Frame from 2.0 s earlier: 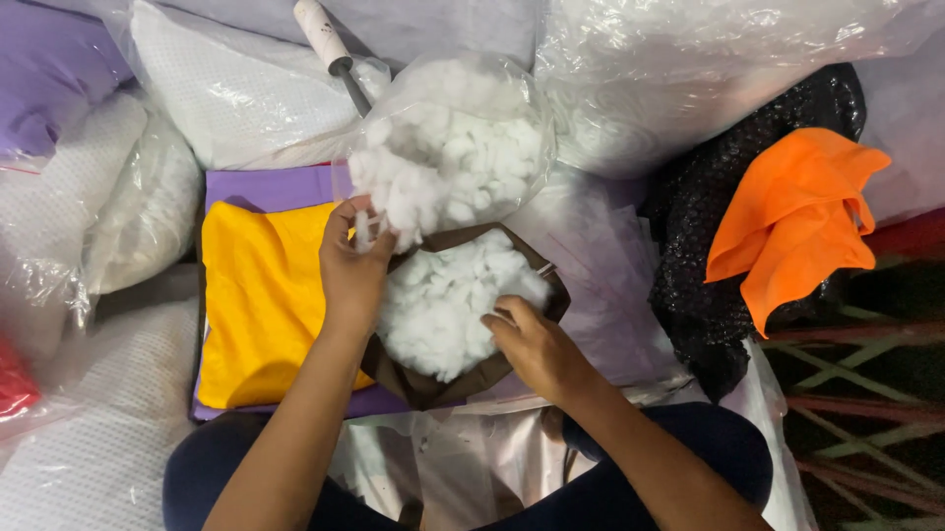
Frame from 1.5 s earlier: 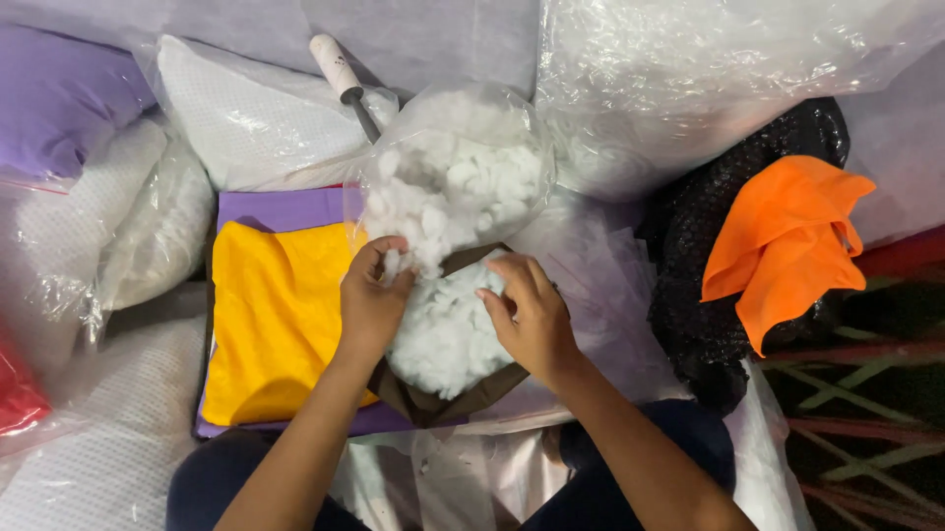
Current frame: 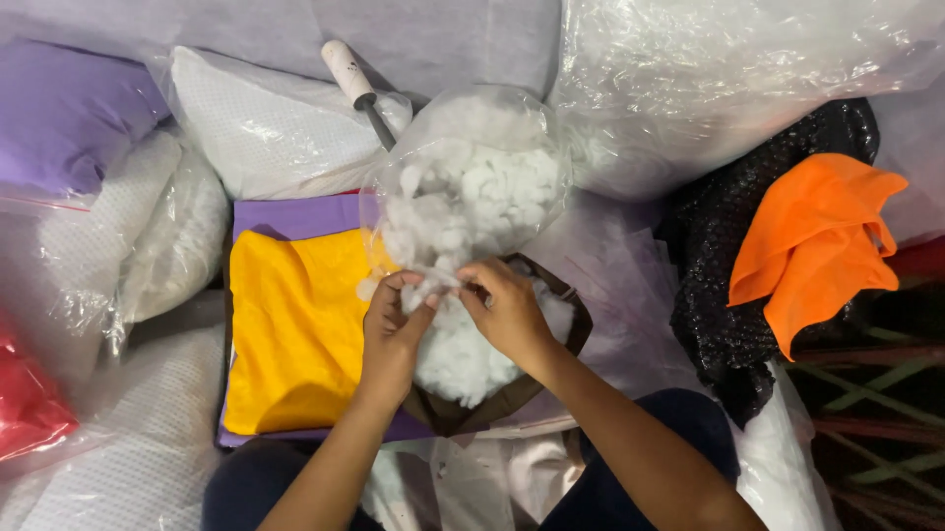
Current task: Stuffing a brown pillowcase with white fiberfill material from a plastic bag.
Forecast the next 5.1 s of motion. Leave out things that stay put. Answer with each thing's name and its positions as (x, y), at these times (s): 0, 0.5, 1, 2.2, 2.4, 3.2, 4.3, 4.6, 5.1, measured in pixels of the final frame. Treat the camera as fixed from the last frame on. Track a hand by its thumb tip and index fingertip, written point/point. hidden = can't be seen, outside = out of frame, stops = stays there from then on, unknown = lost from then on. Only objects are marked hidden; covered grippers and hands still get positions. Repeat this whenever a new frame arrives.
brown pillowcase: (487, 345) (487, 345) (487, 345) (487, 345) (487, 345) (479, 333) (483, 328) (483, 327) (484, 319)
clump of white fiberfill: (427, 248) (430, 260) (439, 285) (426, 280) (437, 286) (431, 222) stops
left hand: (432, 297)/(420, 280) (437, 310)/(436, 282) (427, 305)/(449, 295) (400, 311)/(412, 291) (423, 338)/(424, 293) (394, 320)/(379, 293) (359, 324)/(374, 320) (357, 322)/(370, 320) (357, 309)/(365, 303)
right hand: (459, 290)/(458, 275) (460, 305)/(464, 299) (480, 300)/(469, 295) (513, 283)/(504, 273) (453, 334)/(461, 286) (468, 324)/(447, 307) (432, 356)/(418, 349) (460, 345)/(443, 338) (471, 327)/(465, 307)

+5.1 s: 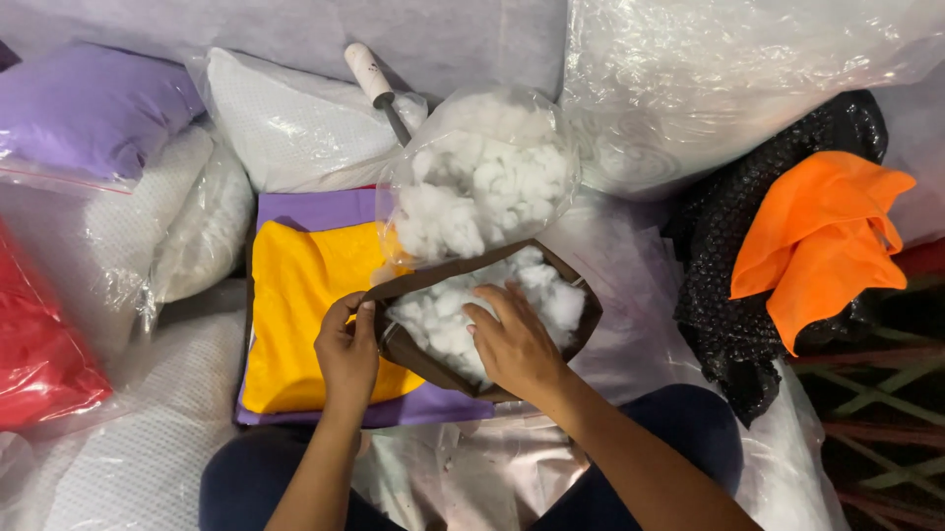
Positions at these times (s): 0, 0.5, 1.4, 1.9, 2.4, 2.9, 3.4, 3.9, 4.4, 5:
brown pillowcase: (484, 320) (478, 335) (478, 335) (478, 335) (478, 335) (475, 328) stops
clump of white fiberfill: (437, 221) (446, 230) (451, 241) (441, 242) (420, 237) (416, 240) (418, 239) (428, 241) (417, 236) (417, 236)
left hand: (363, 304)/(371, 299) (415, 262)/(433, 205) (443, 263)/(442, 246) (467, 293)/(445, 240) (415, 263)/(412, 257) (411, 264)/(404, 258) (408, 267)/(408, 256) (426, 290)/(431, 285) (430, 292)/(426, 266) (375, 341)/(373, 306)
right hand: (468, 324)/(464, 305) (515, 303)/(499, 293) (460, 284)/(467, 232) (475, 279)/(480, 259) (569, 246)/(596, 246) (504, 353)/(501, 355) (505, 329)/(493, 315) (483, 282)/(475, 272) (466, 346)/(463, 339) (421, 366)/(416, 368)

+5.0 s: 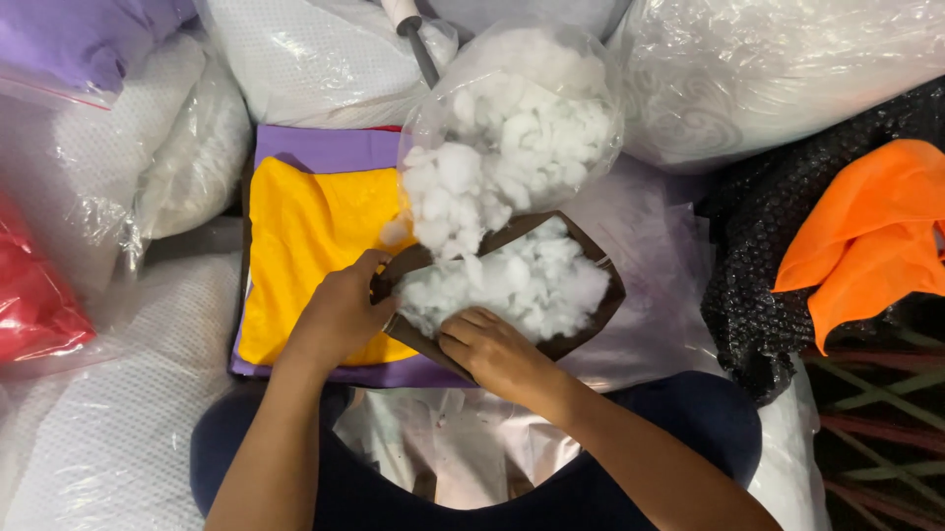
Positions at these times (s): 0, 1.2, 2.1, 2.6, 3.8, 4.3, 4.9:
clump of white fiberfill: (450, 199) (450, 199) (447, 194) (448, 201) (460, 204) (478, 231) (436, 196)
left hand: (390, 304)/(388, 264) (431, 267)/(459, 219) (414, 230)/(424, 220) (418, 232)/(428, 222) (433, 248)/(443, 240) (467, 275)/(480, 263) (425, 227)/(426, 218)
right hand: (443, 336)/(437, 337) (468, 261)/(443, 251) (476, 336)/(461, 311) (475, 353)/(475, 355) (477, 292)/(495, 256) (485, 282)/(476, 271) (565, 255)/(557, 245)

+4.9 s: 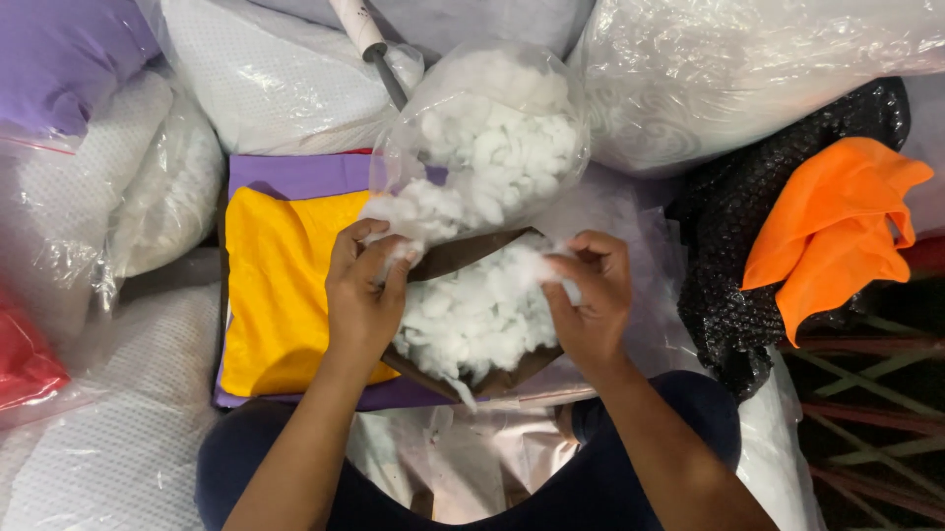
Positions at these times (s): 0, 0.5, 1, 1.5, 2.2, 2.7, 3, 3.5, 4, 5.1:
clump of white fiberfill: (416, 220) (430, 242) (439, 265) (451, 274) (403, 280) (385, 268) (386, 278) (363, 270) (374, 282) (364, 313)
left hand: (407, 251)/(408, 242) (385, 246)/(391, 241) (386, 250)/(390, 244) (435, 291)/(430, 279) (419, 301)/(401, 264) (379, 283)/(379, 253) (390, 307)/(381, 260) (367, 281)/(357, 243) (383, 289)/(360, 266) (368, 280)/(368, 271)
right hand: (546, 270)/(538, 260) (494, 291)/(499, 303) (474, 302)/(489, 259) (535, 271)/(529, 254) (462, 310)/(454, 298) (453, 295)/(457, 285) (435, 312)/(424, 288) (421, 333)/(421, 294) (416, 341)/(399, 300) (435, 315)/(438, 272)

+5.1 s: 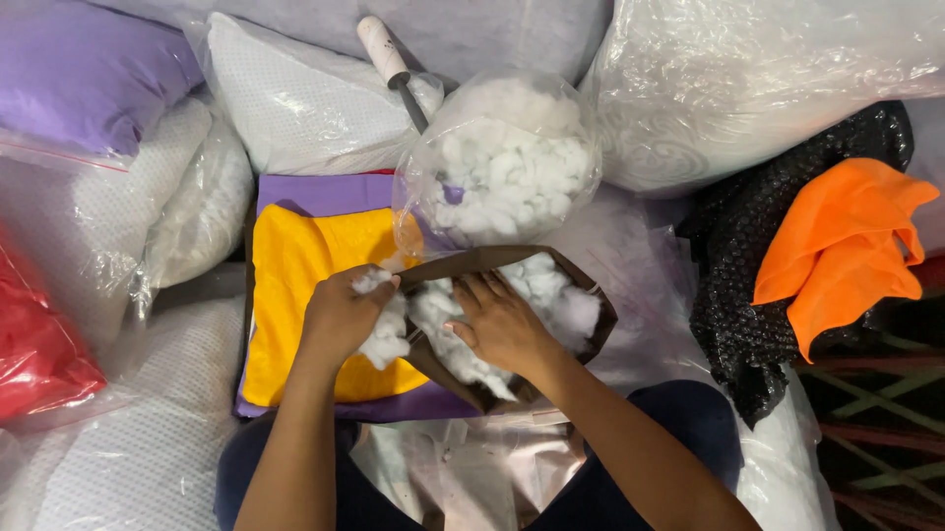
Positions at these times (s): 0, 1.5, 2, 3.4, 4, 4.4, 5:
clump of white fiberfill: (382, 320) (477, 328) (442, 298) (427, 288) (428, 286) (476, 296) (502, 340)
left hand: (387, 288)/(387, 280) (500, 366)/(490, 279) (447, 316)/(441, 302) (437, 295)/(432, 264) (448, 284)/(427, 250) (463, 305)/(465, 299) (509, 359)/(506, 309)
right hand: (450, 324)/(453, 283) (515, 337)/(506, 313) (613, 261)/(621, 255) (495, 284)/(483, 269) (514, 296)/(517, 268) (543, 295)/(539, 290) (526, 329)/(529, 335)

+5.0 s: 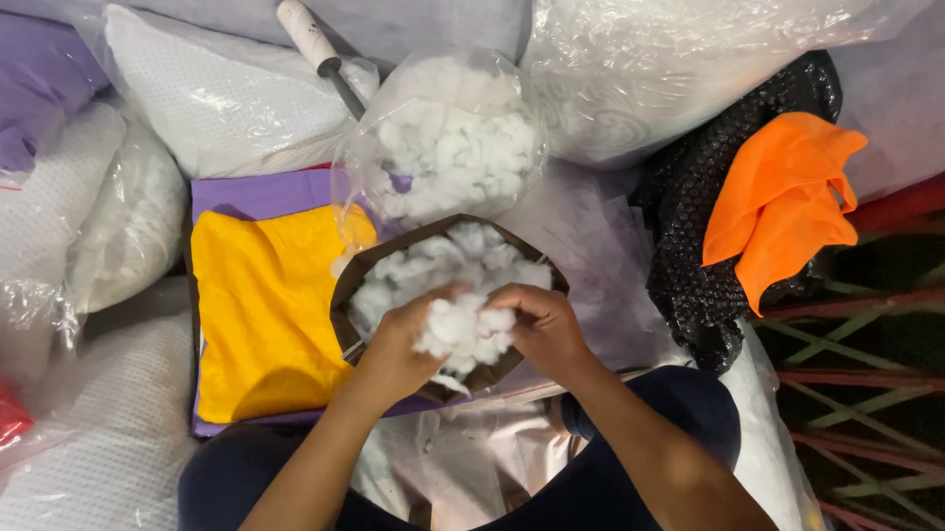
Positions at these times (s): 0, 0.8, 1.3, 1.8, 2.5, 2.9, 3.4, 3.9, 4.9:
clump of white fiberfill: (462, 327) (419, 294) (445, 308) (360, 282) (413, 300) (265, 279) (348, 294) (337, 285) (439, 324)
left hand: (471, 345)/(463, 296) (431, 307)/(414, 263) (436, 327)/(438, 274) (371, 289)/(357, 266) (420, 301)/(380, 269) (270, 275)/(239, 256) (356, 311)/(344, 298) (341, 301)/(335, 290) (432, 341)/(428, 309)
right hand: (487, 313)/(490, 319) (526, 292)/(509, 276) (462, 331)/(460, 286) (548, 250)/(545, 243) (441, 341)/(447, 322) (490, 270)/(493, 263) (411, 300)/(396, 286) (390, 325)/(368, 315) (457, 311)/(451, 300)

